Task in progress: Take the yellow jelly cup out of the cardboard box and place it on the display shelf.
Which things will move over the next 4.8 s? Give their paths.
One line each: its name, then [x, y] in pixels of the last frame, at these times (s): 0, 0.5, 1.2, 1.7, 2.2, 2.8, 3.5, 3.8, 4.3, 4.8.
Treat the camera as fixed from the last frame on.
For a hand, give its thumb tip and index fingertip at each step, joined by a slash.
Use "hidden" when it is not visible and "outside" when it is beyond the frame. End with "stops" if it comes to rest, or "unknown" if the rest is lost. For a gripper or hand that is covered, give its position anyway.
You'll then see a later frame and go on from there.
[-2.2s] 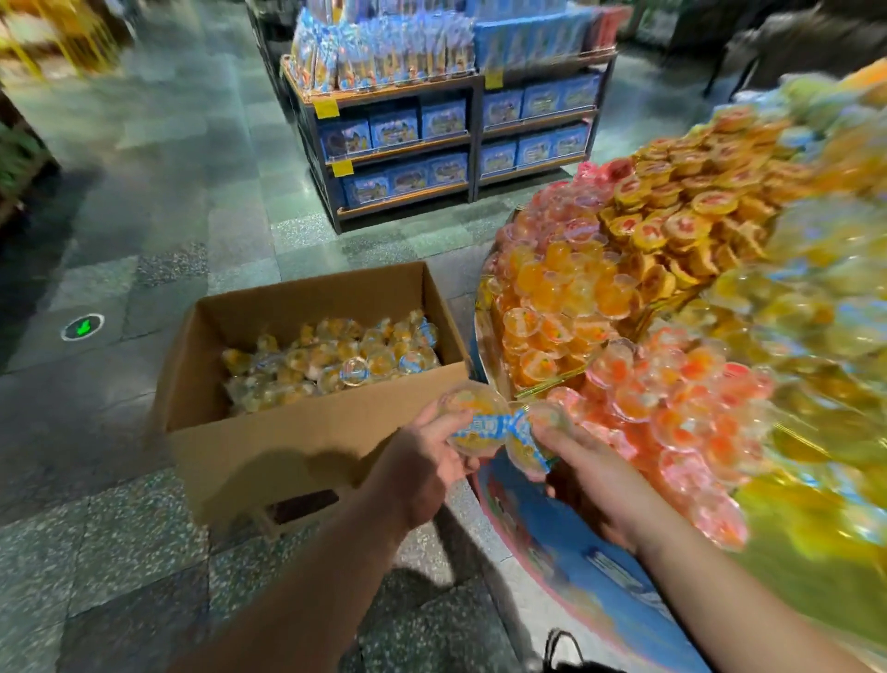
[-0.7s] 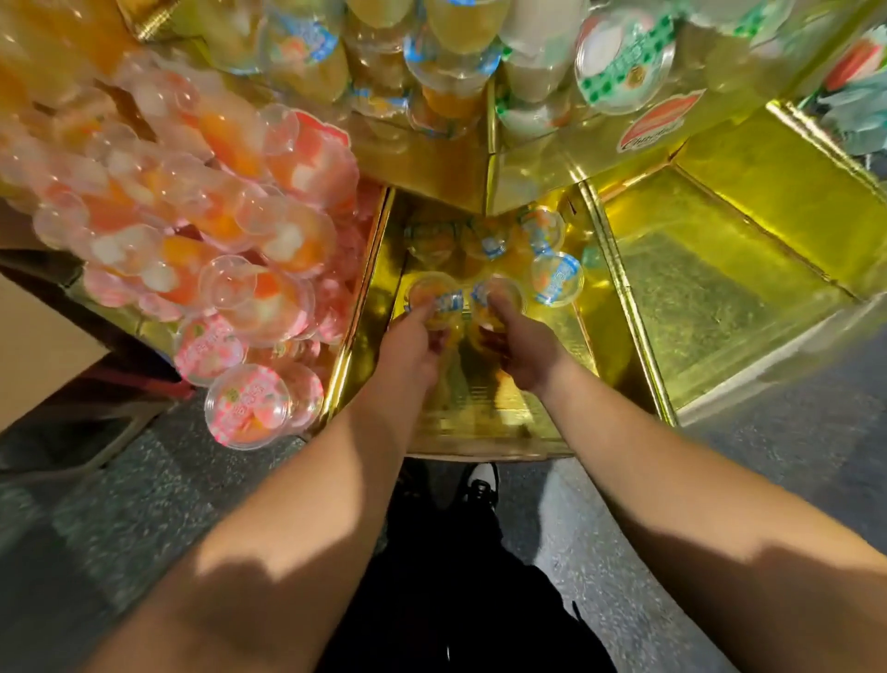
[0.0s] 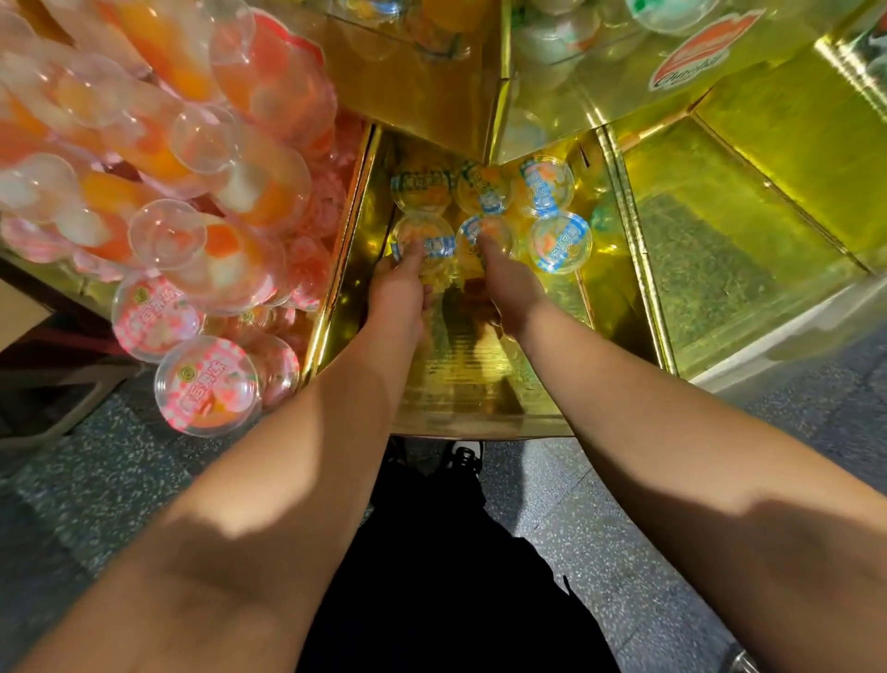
left hand: [420, 234]/[407, 253] [411, 291]/[410, 301] outside outside outside outside outside outside outside outside
right hand: [478, 227]/[467, 270] [481, 302]/[483, 319] outside outside outside outside outside outside outside outside

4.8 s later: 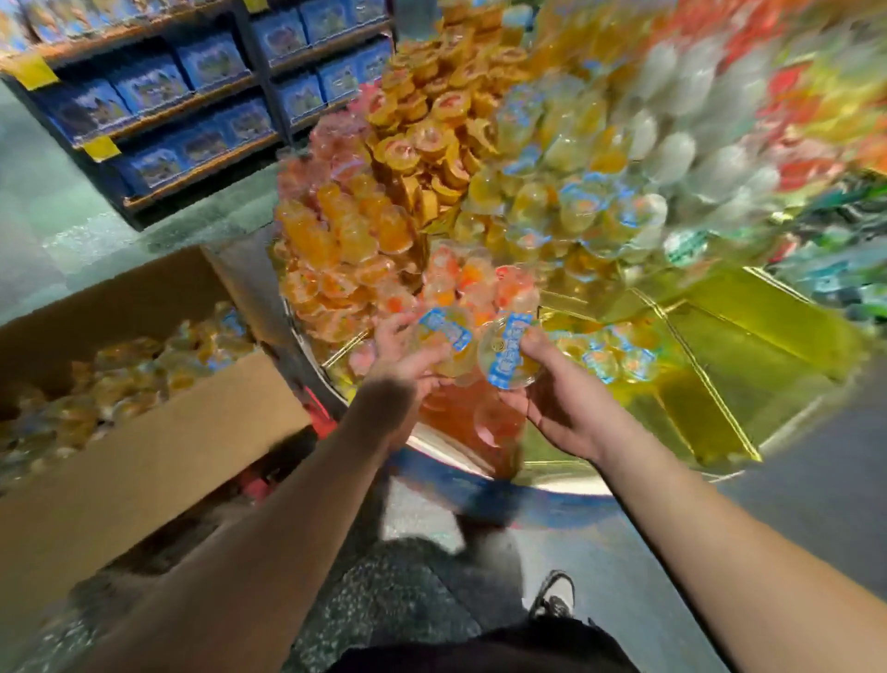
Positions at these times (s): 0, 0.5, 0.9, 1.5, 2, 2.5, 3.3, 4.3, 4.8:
yellow jelly cup with blue label: [442, 337] [654, 348] [632, 381] [621, 390] stops
yellow jelly cup with blue label: [510, 351] [690, 368] [672, 395] [656, 397] stops
left hand: [456, 363]/[442, 328] [658, 367]/[650, 336] [640, 394]/[625, 381] [635, 400]/[614, 396] [635, 398]/[607, 392] [635, 387]/[628, 387] [87, 413]/[88, 416] [14, 408]/[18, 413] [85, 398]/[69, 391]
right hand: [516, 342]/[502, 327] [699, 364]/[679, 354] [679, 391]/[668, 399] [661, 397]/[649, 405] [664, 394]/[650, 410] [679, 379]/[677, 394] [190, 367]/[209, 379] [144, 364]/[144, 360] [142, 380]/[120, 381]

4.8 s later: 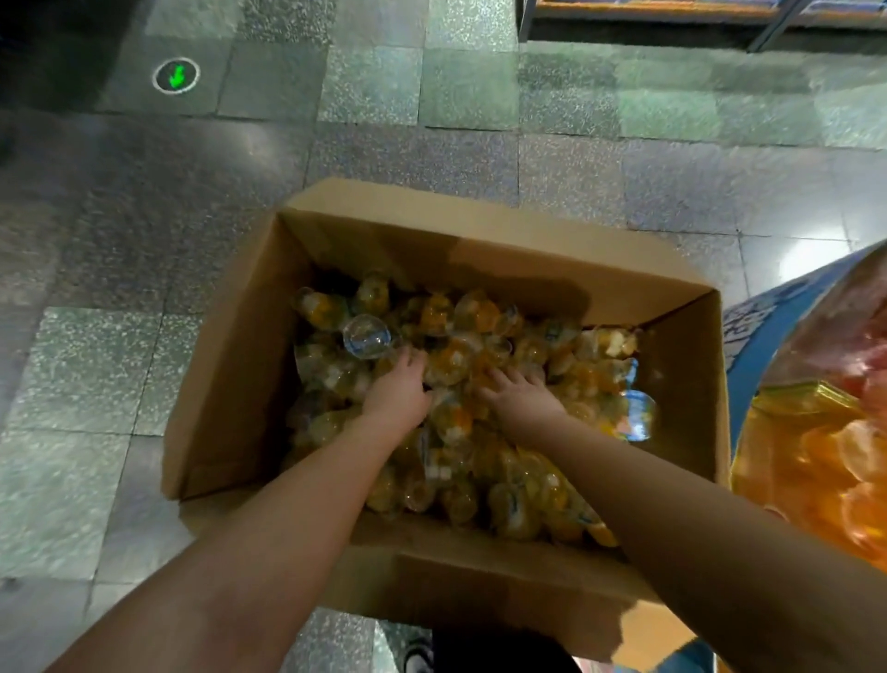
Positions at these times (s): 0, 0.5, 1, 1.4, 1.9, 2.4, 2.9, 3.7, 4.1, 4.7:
yellow jelly cup with blue label: hidden [404, 381] outside outside hidden outside outside outside outside hidden
left hand: [435, 386]/[422, 347] [409, 382]/[399, 350] outside/[391, 637] outside unknown
right hand: [500, 415]/[474, 381] [491, 426]/[478, 379] outside outside unknown

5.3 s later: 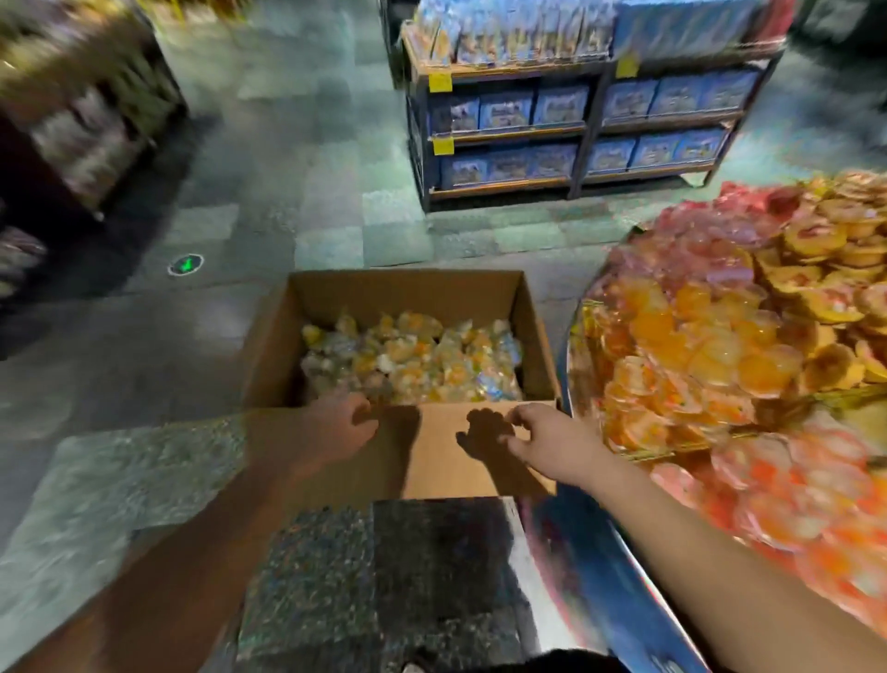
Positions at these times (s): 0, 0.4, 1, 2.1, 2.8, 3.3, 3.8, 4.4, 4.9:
yellow jelly cup with blue label: hidden hidden [400, 356] [409, 342] [590, 461] outside outside outside outside
yellow jelly cup with blue label: hidden hidden [454, 358] [455, 343] [684, 513] outside outside outside outside
left hand: [375, 418]/[365, 405] [357, 393]/[354, 393] [403, 355]/[396, 361] [419, 365]/[406, 329] [568, 515]/[586, 434] outside outside outside outside
right hand: [502, 436]/[513, 425] [469, 403]/[477, 402] [446, 358]/[467, 355] [442, 364]/[463, 326] [637, 551]/[679, 491] outside outside outside outside

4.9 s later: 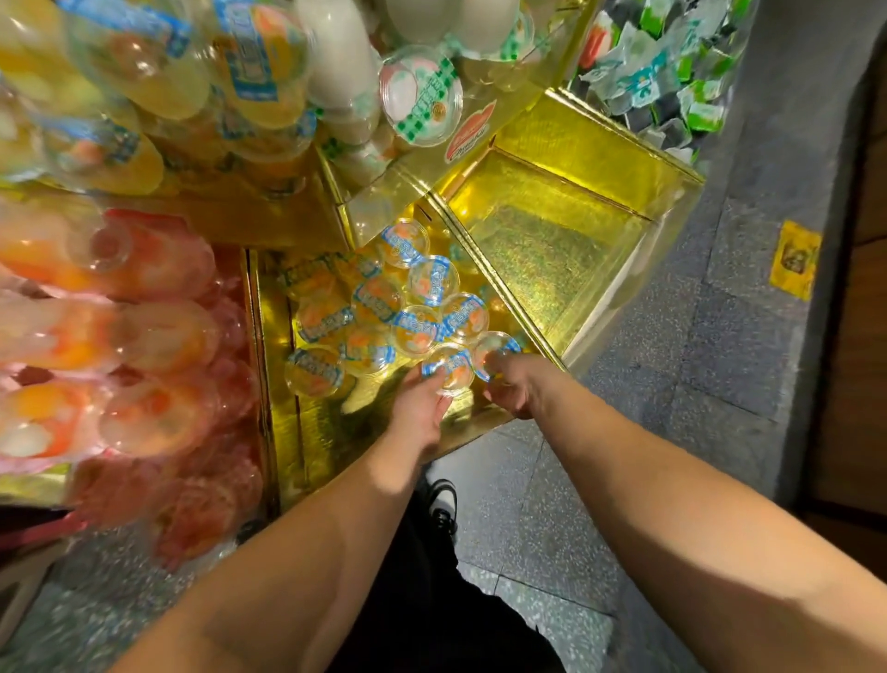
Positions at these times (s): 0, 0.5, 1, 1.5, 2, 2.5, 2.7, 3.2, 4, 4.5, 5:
left hand: [448, 375]/[430, 365] [446, 364]/[424, 373] [347, 514]/[343, 505] outside outside outside outside outside outside unknown
right hand: [485, 366]/[485, 376] [477, 359]/[484, 377] [438, 428]/[449, 424] outside outside outside outside outside outside unknown

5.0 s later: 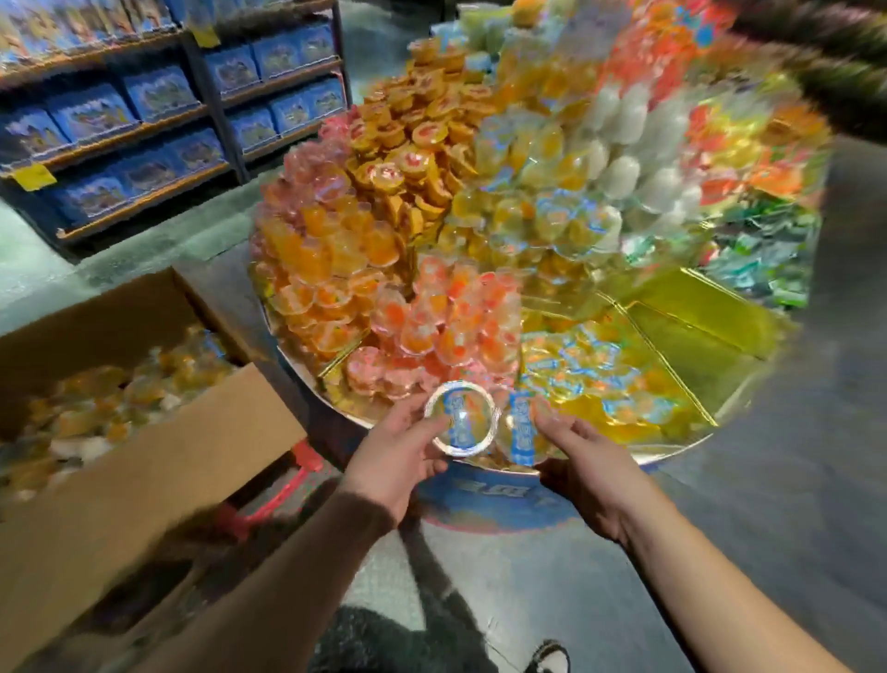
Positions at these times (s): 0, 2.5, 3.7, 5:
yellow jelly cup with blue label: [462, 419] [568, 399] hidden hidden
yellow jelly cup with blue label: [524, 427] [597, 401] hidden hidden
left hand: [445, 422]/[446, 398] [566, 411]/[573, 413] outside [22, 492]/[13, 481]
right hand: [529, 410]/[526, 419] [594, 406]/[596, 415] [134, 439]/[162, 438] [166, 387]/[173, 370]

